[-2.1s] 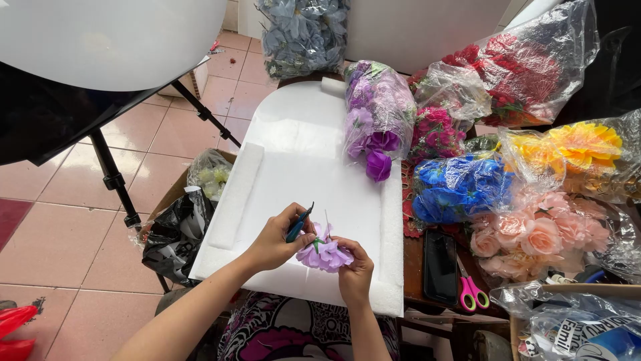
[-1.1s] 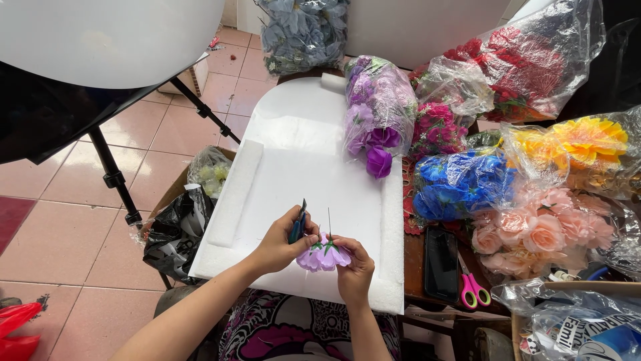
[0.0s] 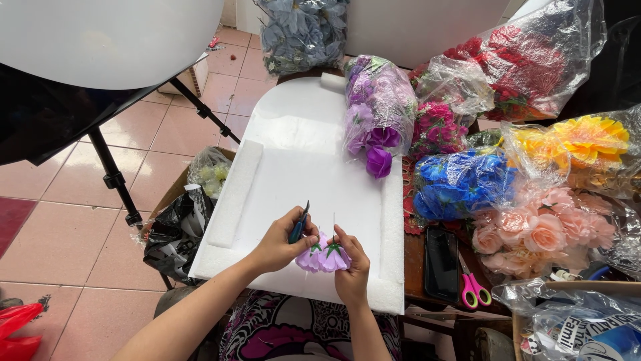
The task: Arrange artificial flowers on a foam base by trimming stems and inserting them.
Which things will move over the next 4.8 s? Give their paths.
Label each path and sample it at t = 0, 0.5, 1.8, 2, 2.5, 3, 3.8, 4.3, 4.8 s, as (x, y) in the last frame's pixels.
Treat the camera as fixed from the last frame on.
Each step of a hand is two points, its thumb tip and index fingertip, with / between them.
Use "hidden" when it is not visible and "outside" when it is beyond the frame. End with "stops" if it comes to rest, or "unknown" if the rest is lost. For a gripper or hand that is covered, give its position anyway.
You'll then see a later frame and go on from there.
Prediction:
blue-handled wire cutters: (299, 224) (277, 202) (318, 242) (317, 241) (316, 240) (318, 237) (321, 254) (320, 232) (312, 247)
lilac artificial flower: (311, 258) (291, 210) (317, 244) stops
lilac artificial flower: (335, 259) (338, 254) (339, 253) (339, 253) (337, 255) (337, 254) (344, 269) (346, 256) (345, 264)
left hand: (317, 241)/(310, 231) (290, 219)/(272, 194) (307, 265)/(323, 228) (305, 260)/(321, 230) (298, 256)/(315, 241) (298, 250)/(308, 239) (295, 279)/(319, 270) (303, 229)/(309, 215) (289, 269)/(312, 266)
right hand: (329, 254)/(333, 227) (335, 250)/(343, 225) (332, 251)/(341, 223) (332, 251)/(340, 223) (333, 254)/(338, 225) (333, 253)/(338, 228) (334, 262)/(344, 246) (338, 254)/(344, 235) (338, 257)/(342, 239)

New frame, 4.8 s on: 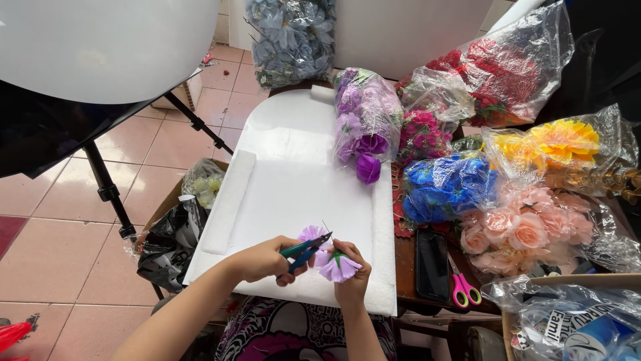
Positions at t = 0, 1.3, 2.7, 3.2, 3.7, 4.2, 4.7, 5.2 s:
blue-handled wire cutters: (306, 250) (292, 234) hidden (245, 205) (289, 219) (287, 218) (286, 211) (286, 211)
lilac artificial flower: (314, 239) (314, 239) (314, 239) (314, 239) (314, 239) (314, 239) (319, 251) (310, 254)
lilac artificial flower: (339, 266) (340, 265) (342, 254) (345, 251) (348, 246) (352, 243) (445, 278) (416, 272)
left hand: (283, 271)/(305, 268) (278, 245)/(301, 236) (156, 259)/(151, 242) (253, 219)/(239, 187) (285, 236)/(278, 210) (288, 230)/(276, 205) (303, 255)/(332, 252) (301, 250)/(310, 241)
right hand: (332, 260)/(335, 242) (331, 255)/(331, 249) (338, 252)/(341, 238) (340, 251)/(344, 236) (344, 249)/(348, 233) (355, 246)/(354, 236) (449, 285)/(466, 266) (422, 274)/(429, 260)

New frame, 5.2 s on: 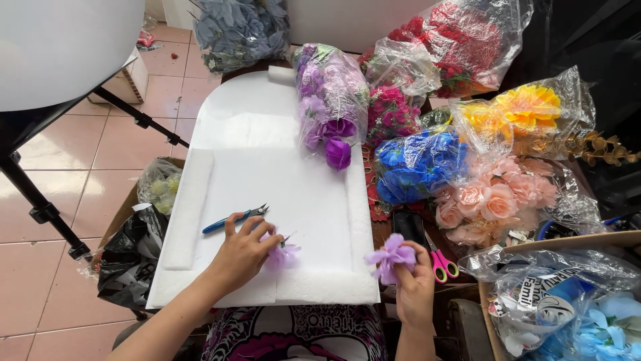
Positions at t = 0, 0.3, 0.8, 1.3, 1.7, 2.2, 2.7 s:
lilac artificial flower: (280, 254) (271, 230) (242, 207) (213, 177) (207, 145) stops
lilac artificial flower: (391, 258) (386, 177) (361, 161) stops
left hand: (271, 250)/(280, 239) (262, 232)/(265, 229) (234, 210)/(235, 210) (204, 177)/(209, 182) (205, 146)/(201, 144) stops
right hand: (396, 259)/(402, 244) (389, 175)/(399, 164) (366, 164)/(371, 154) (365, 169)/(370, 156) stops

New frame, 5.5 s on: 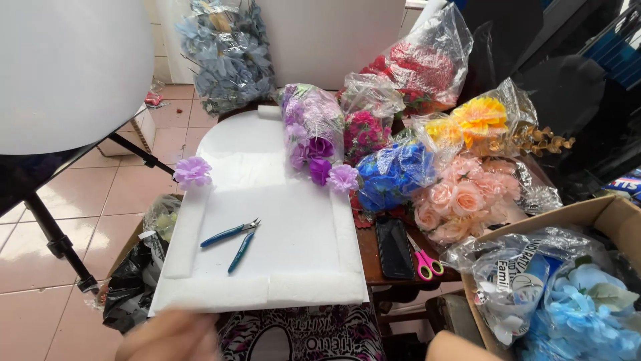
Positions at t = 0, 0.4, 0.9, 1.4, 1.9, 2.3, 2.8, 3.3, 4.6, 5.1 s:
lilac artificial flower: hidden hidden hidden (284, 172) (261, 272) (185, 216) (185, 207) (186, 194) stops
lilac artificial flower: hidden hidden hidden (286, 167) (271, 266) (307, 247) (347, 260) (329, 267) (337, 194) (334, 191)
left hand: (198, 323)/(204, 305) (294, 289)/(300, 286) (298, 289)/(293, 293) (271, 261)/(277, 255) (261, 268)/(269, 257) (170, 215)/(170, 205) (184, 210)/(170, 206) (181, 196)/(182, 189) (186, 196)/(181, 194) (183, 195)/(172, 188)
right hand: (494, 323)/(467, 302) (301, 194)/(297, 186) (289, 166)/(287, 161) (297, 173)/(293, 172) (283, 261)/(273, 261) (323, 265)/(318, 244) (361, 257)/(367, 254) (332, 274)/(335, 251) (343, 199)/(346, 189) (341, 197)/(348, 186)

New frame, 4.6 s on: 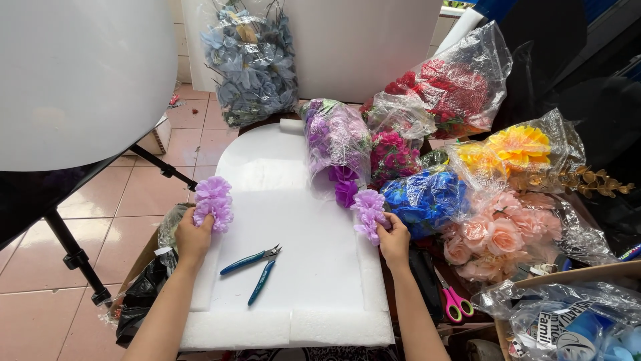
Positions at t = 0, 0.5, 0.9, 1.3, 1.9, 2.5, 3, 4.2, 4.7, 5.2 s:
blue-handled wire cutters: (258, 266) (258, 266) (258, 266) (258, 266) (258, 266) (258, 266) (258, 266) (279, 266) (300, 271) (317, 280)
lilac artificial flower: hidden hidden hidden hidden (326, 203) (323, 288) (321, 287) (320, 282) (320, 284) (330, 284)
left hand: (215, 216)/(209, 212) (212, 215)/(201, 207) (215, 217)/(202, 205) (208, 212)/(189, 207) (248, 217)/(240, 200) (319, 289)/(323, 276) (315, 290)/(315, 278) (281, 253)/(288, 265) (304, 296)/(297, 268) (315, 313)/(315, 267)
right hand: (374, 226)/(378, 216) (374, 226)/(382, 215) (354, 252)/(369, 225) (325, 195)/(323, 179) (339, 226)/(341, 209) (335, 306)/(328, 284) (317, 312)/(331, 272) (321, 285)/(318, 272) (320, 288)/(316, 272) (322, 286)/(325, 270)

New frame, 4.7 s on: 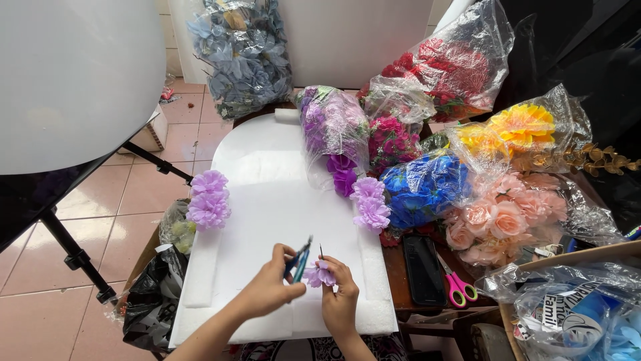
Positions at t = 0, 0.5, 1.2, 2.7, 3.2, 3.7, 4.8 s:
blue-handled wire cutters: (298, 262) (316, 269) (319, 271) (285, 244) (282, 245) (275, 243) (254, 248)
lilac artificial flower: (319, 274) (330, 273) (329, 272) (330, 273) (330, 270) (332, 269) (339, 270)
left hand: (303, 286)/(296, 258) (315, 303)/(314, 257) (321, 300)/(315, 260) (289, 255)/(295, 231) (279, 267)/(279, 231) (282, 259)/(279, 230) (293, 237)/(294, 242)
right hand: (320, 277)/(315, 262) (322, 276)/(324, 259) (322, 277)/(326, 265) (331, 271)/(334, 267) (332, 270)/(335, 260) (334, 270)/(337, 260) (340, 273)/(344, 262)

